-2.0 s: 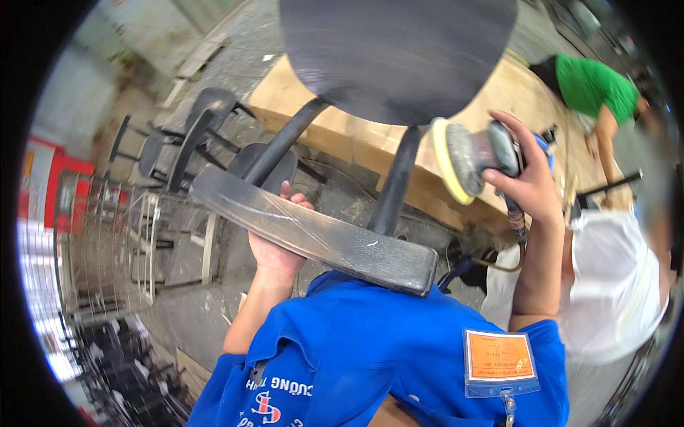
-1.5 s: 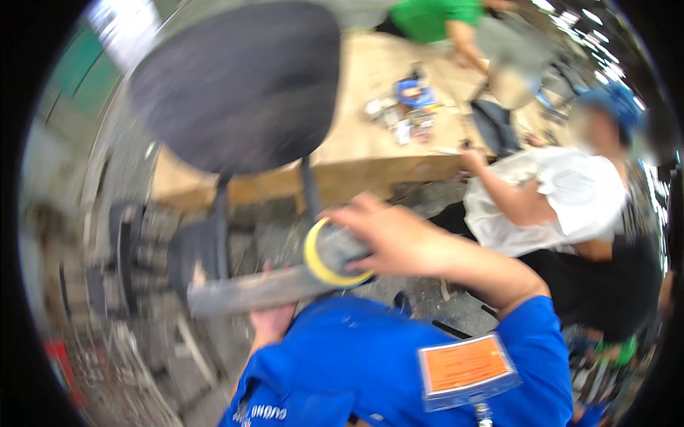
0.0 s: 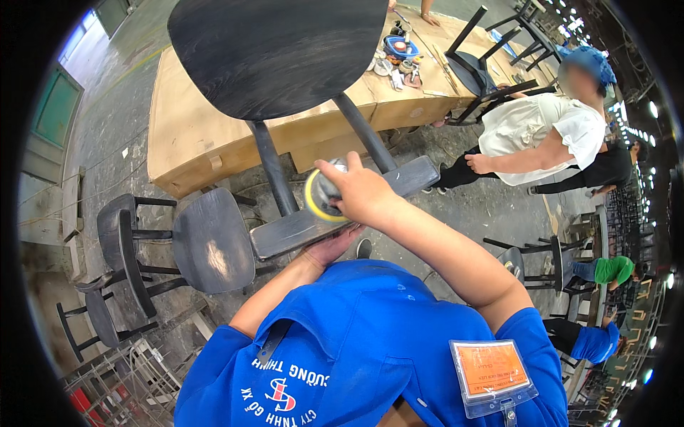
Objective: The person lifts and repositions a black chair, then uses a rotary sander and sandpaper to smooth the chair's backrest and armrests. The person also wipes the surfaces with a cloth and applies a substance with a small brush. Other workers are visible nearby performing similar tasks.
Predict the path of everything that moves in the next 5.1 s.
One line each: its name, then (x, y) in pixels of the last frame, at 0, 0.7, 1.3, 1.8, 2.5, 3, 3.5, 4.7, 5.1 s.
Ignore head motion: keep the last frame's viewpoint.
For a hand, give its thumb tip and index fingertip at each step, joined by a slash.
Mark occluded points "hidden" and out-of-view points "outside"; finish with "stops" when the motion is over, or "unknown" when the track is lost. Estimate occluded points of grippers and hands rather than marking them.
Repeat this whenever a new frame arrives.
rotary sander with yellow pad: (329, 190) (344, 180) (326, 189) (327, 189) (349, 176) (340, 176) (352, 173) stops
left hand: (339, 213)/(357, 202) (364, 227)/(365, 209) (363, 227)/(365, 207) (362, 229)/(365, 209) (365, 231)/(370, 214) (364, 229)/(366, 212) stops
right hand: (340, 200)/(323, 165) (349, 187)/(340, 152) (334, 197)/(321, 164) (335, 197)/(324, 162) (353, 186)/(346, 149) (346, 186)/(336, 151) (356, 184)/(345, 149) stops

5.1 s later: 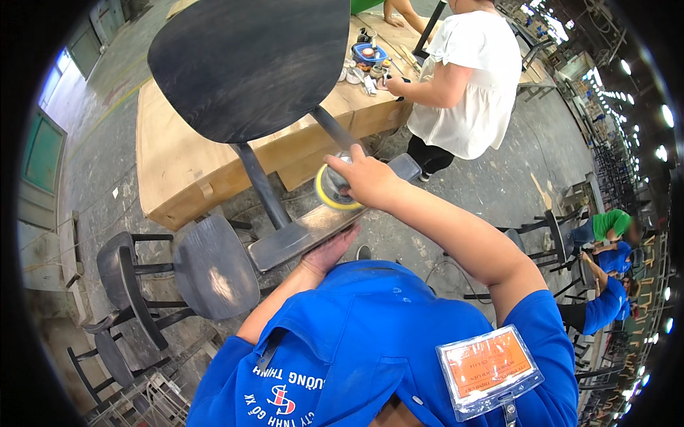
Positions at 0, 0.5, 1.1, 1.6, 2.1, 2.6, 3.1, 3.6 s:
rotary sander with yellow pad: (340, 181) (358, 169) (366, 167) (364, 169) (374, 162) (345, 179) (326, 187) (298, 206)
left hand: (354, 231)/(355, 216) (356, 229)/(356, 213) (355, 227)/(355, 212) (352, 224)/(355, 210) (349, 224)/(354, 211) (353, 224)/(355, 208) (346, 219)/(355, 208) (334, 219)/(348, 210)
right hand: (347, 189)/(330, 159) (364, 182)/(348, 150) (373, 177)/(357, 149) (371, 176)/(355, 147) (379, 174)/(364, 142) (353, 185)/(337, 156) (334, 195)/(315, 166) (313, 211)/(289, 186)

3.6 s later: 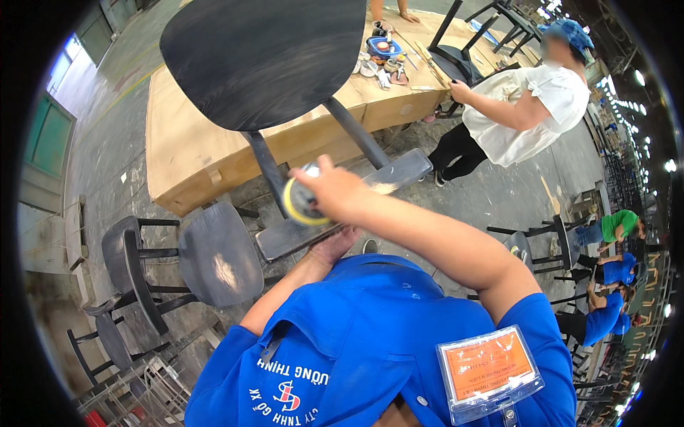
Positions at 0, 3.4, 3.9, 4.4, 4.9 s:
black wooden chair: (273, 92) (275, 95) (275, 95) (270, 87) (259, 34)
rotary sander with yellow pad: (307, 196) (342, 180) (317, 202) (398, 153) (495, 139)
left hand: (342, 211)/(357, 203) (364, 215)/(372, 206) (364, 216)/(375, 205) (344, 213)/(355, 197) (239, 110)/(271, 85)
right hand: (321, 201)/(298, 176) (348, 187)/(333, 159) (331, 211)/(312, 178) (403, 157)/(391, 130) (489, 154)/(516, 125)

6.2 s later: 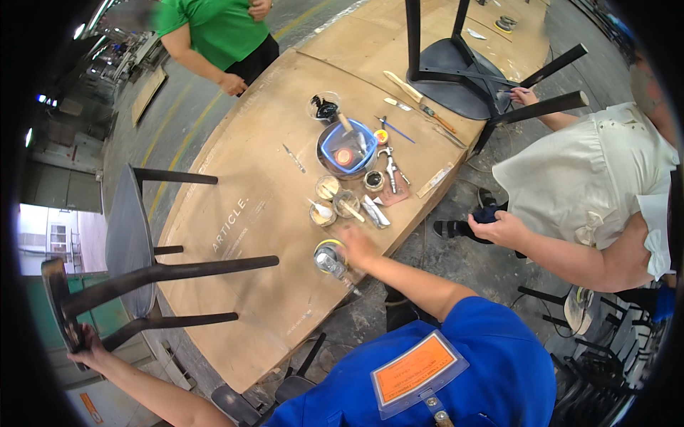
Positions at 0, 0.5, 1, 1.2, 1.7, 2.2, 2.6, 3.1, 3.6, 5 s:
black wooden chair: (131, 254) (133, 251) (130, 243) (141, 231) (139, 292) (146, 354) (159, 397) outside outside outside
reddish sandpaper sheet: (393, 192) (398, 187) (374, 214) (381, 268) (396, 389) (445, 399) outside outside outside outside
left hand: (69, 357)/(67, 325) (70, 357)/(67, 324) (76, 331)/(74, 302) (90, 296)/(89, 260) (103, 267)/(107, 227) unknown
right hand: (344, 245)/(339, 230) (376, 203)/(374, 200) (373, 204)/(371, 203) (385, 247)/(380, 235) (387, 373)/(387, 356) (443, 390)/(444, 375) outside outside outside outside

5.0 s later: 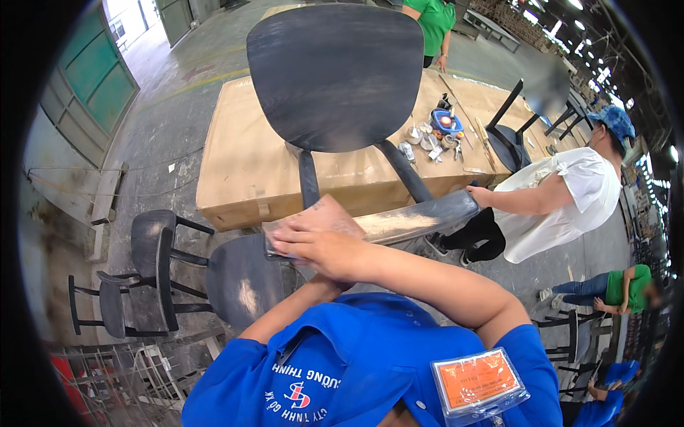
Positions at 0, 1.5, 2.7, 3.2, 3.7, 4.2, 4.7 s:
reddish sandpaper sheet: (318, 224) (453, 207) (381, 231) (437, 216) (478, 209) (482, 209) (429, 212)
left hand: (361, 255)/(364, 240) (365, 251)/(368, 229) (359, 241)/(365, 232) (372, 251)/(375, 230) (372, 251)/(377, 230) (375, 251)/(379, 236) (372, 250)/(375, 231)
right hand: (308, 261)/(288, 243) (421, 224)/(410, 211) (363, 252)/(350, 237) (420, 240)/(403, 225) (449, 236)/(433, 218) (454, 227)/(442, 208) (410, 228)/(399, 213)

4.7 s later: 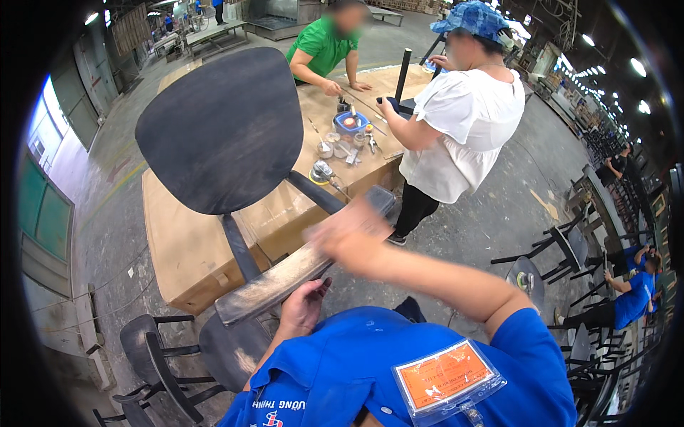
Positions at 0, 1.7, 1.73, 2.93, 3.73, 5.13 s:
black wooden chair: (230, 164) (229, 169) (228, 169) (213, 94) (212, 85) (231, 71)
reddish sandpaper sheet: (351, 224) (331, 235) (350, 221) hidden (403, 271) (245, 90)
left hand: (316, 282)/(311, 264) (317, 284)/(313, 265) (317, 284)/(313, 264) (151, 74)/(162, 79) (161, 55)/(169, 55) (237, 91)/(235, 89)
right hand: (340, 247)/(324, 238) (336, 263)/(318, 260) (349, 243)/(330, 240) unknown

